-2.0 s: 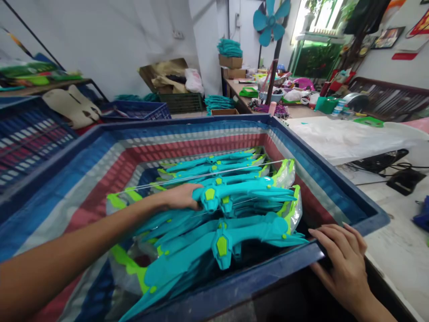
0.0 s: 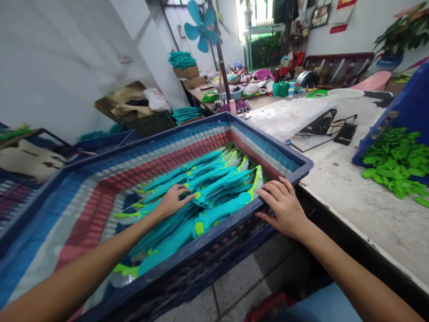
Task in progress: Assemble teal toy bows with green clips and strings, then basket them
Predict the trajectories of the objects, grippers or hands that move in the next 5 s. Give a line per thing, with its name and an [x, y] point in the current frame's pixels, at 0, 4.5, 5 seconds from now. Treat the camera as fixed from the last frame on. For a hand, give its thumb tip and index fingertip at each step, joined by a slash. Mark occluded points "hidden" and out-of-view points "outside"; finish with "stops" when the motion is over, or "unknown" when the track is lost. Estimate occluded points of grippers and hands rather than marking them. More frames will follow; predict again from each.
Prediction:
pair of strung teal toy bows: [191, 193] [260, 178] hidden
handful of green clips: hidden outside [394, 180]
left hand: [192, 197]/[191, 193] [345, 306]/[335, 303] [407, 166]/[386, 157]
right hand: [255, 212]/[255, 193] outside outside/[391, 301]

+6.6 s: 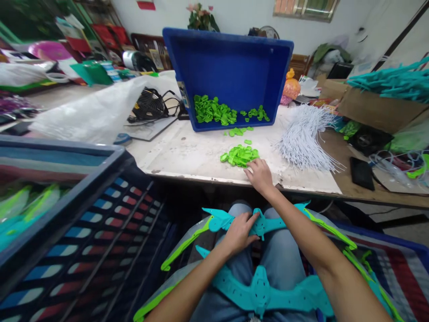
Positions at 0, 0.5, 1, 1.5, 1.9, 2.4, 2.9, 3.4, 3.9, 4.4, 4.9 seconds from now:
green clip: [250, 168] [269, 171] [271, 173] [260, 221] [260, 225] [259, 223] [259, 218] hidden hidden hidden hidden
green clip: hidden hidden hidden hidden hidden hidden [264, 155] [278, 175] [276, 178] [265, 226] [262, 229]
left hand: [256, 239]/[259, 213] [258, 226]/[256, 205] [258, 220]/[259, 207] [263, 211]/[263, 212] [263, 217]/[259, 212] [262, 218]/[259, 212] [256, 237]/[264, 217] [264, 226]/[258, 223] [266, 223]/[261, 222] [266, 218]/[264, 219] [265, 228]/[261, 222]
right hand: [246, 170]/[246, 166] [268, 168]/[268, 172] [270, 175]/[269, 172] [262, 226]/[258, 224] [259, 228]/[258, 210] [257, 173]/[254, 172] [266, 157]/[264, 158] [281, 173]/[276, 166] [278, 181]/[272, 176] [265, 236]/[260, 229] [261, 232]/[261, 219]

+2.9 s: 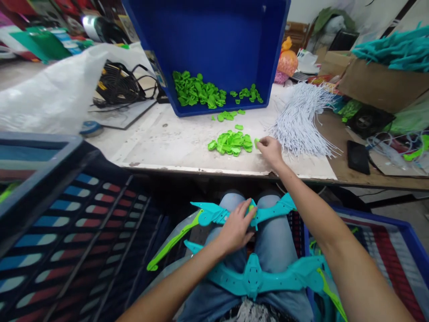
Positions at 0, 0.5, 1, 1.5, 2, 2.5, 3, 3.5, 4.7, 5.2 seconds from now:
teal toy bow with green tips: [252, 215] [254, 214] [255, 215] [255, 218] [254, 215] [256, 213] [246, 205] stops
teal toy bow with green tips: [253, 276] [253, 276] [253, 276] [253, 276] [253, 276] [253, 276] [253, 276] [253, 267] [255, 260] [254, 263]
green clip: [257, 142] [271, 164] [270, 166] [257, 217] [255, 219] hidden hidden hidden hidden hidden
green clip: hidden hidden hidden hidden hidden hidden [246, 147] [264, 163] [256, 265] [255, 264]
left hand: [249, 227]/[257, 207] [256, 217]/[250, 214] [258, 213]/[254, 212] [258, 209]/[257, 209] [257, 219]/[253, 213] [253, 218]/[256, 205] [245, 229]/[253, 219] [255, 265]/[249, 261] [260, 257]/[252, 258] [252, 269]/[253, 246]
right hand: [258, 144]/[257, 145] [275, 161]/[269, 154] [272, 169]/[266, 164] [257, 227]/[253, 220] [254, 222]/[254, 210] [255, 219]/[252, 201] [246, 149]/[247, 149] [267, 162]/[266, 160] [255, 269]/[254, 248] [260, 205]/[254, 203]

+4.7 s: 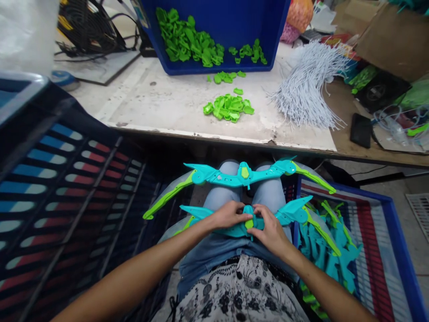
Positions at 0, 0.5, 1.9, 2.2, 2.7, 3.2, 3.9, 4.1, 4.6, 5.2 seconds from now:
teal toy bow with green tips: [249, 220] [248, 222] [251, 222] [250, 220] [250, 218] [250, 220] [249, 218] [248, 219] [249, 209] [243, 205]
green clip: [249, 224] [248, 223] hidden hidden hidden hidden hidden hidden [250, 207] [245, 204]
left hand: [254, 216]/[246, 218] [246, 226]/[247, 209] [253, 217]/[250, 220] [254, 222]/[250, 220] [254, 226]/[248, 217] [254, 230]/[249, 219] [255, 226]/[246, 214] [253, 226]/[246, 213] [235, 217]/[257, 212] [233, 219]/[252, 216]
right hand: [249, 226]/[249, 210] [256, 171]/[250, 169] [255, 234]/[249, 227] [253, 231]/[249, 227] [245, 231]/[250, 203] [248, 234]/[251, 208] [247, 232]/[250, 207] [246, 232]/[251, 210] [315, 155]/[308, 153] [331, 191]/[330, 191]

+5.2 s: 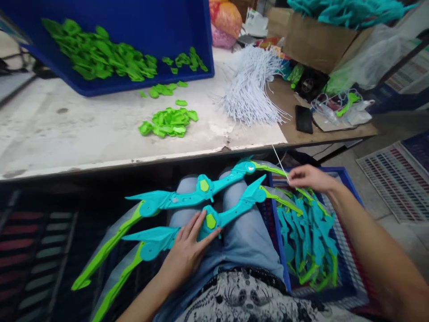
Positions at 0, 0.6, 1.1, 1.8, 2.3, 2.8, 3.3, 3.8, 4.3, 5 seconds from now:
teal toy bow with green tips: [210, 222] [212, 222] [212, 222] [212, 222] [218, 223] [213, 226] [224, 251] [229, 258] [207, 230] [211, 248]
green clip: [210, 221] [218, 223] [218, 223] [218, 223] [218, 223] [218, 223] [225, 250] [215, 241] [206, 233] hidden
white string: [280, 163] [297, 181] [296, 180] [294, 182] [243, 259] [280, 237] stops
white string: hidden hidden hidden hidden hidden hidden hidden hidden [280, 115] [292, 150]
left hand: [202, 242]/[221, 231] [293, 221]/[294, 218] [297, 219]/[299, 219] [296, 221]/[296, 224] unknown
right hand: [287, 182]/[288, 182] [308, 218]/[305, 216] [307, 218]/[303, 218] [299, 220]/[300, 214] [303, 230]/[316, 215] [278, 207]/[275, 200] [275, 203]/[275, 210] [278, 211]/[277, 219] [286, 120]/[283, 119] [297, 181]/[296, 183]

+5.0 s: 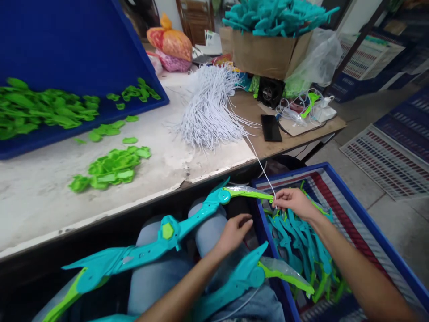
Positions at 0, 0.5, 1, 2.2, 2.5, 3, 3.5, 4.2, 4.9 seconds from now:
teal toy bow with green tips: [168, 233] [168, 233] [169, 231] [214, 220] [198, 224] [194, 227] [193, 233] [171, 248] [189, 242]
white string: [261, 165] [263, 165] [264, 171] outside outside [74, 313] outside outside outside
left hand: [253, 221]/[254, 218] [269, 204]/[272, 204] [256, 214]/[257, 217] outside outside outside outside outside outside
right hand: [272, 200]/[273, 201] [274, 199]/[273, 200] [272, 205]/[272, 196] [145, 255]/[135, 242] [144, 256]/[145, 243] [147, 254]/[144, 245] [139, 262]/[134, 249] outside outside

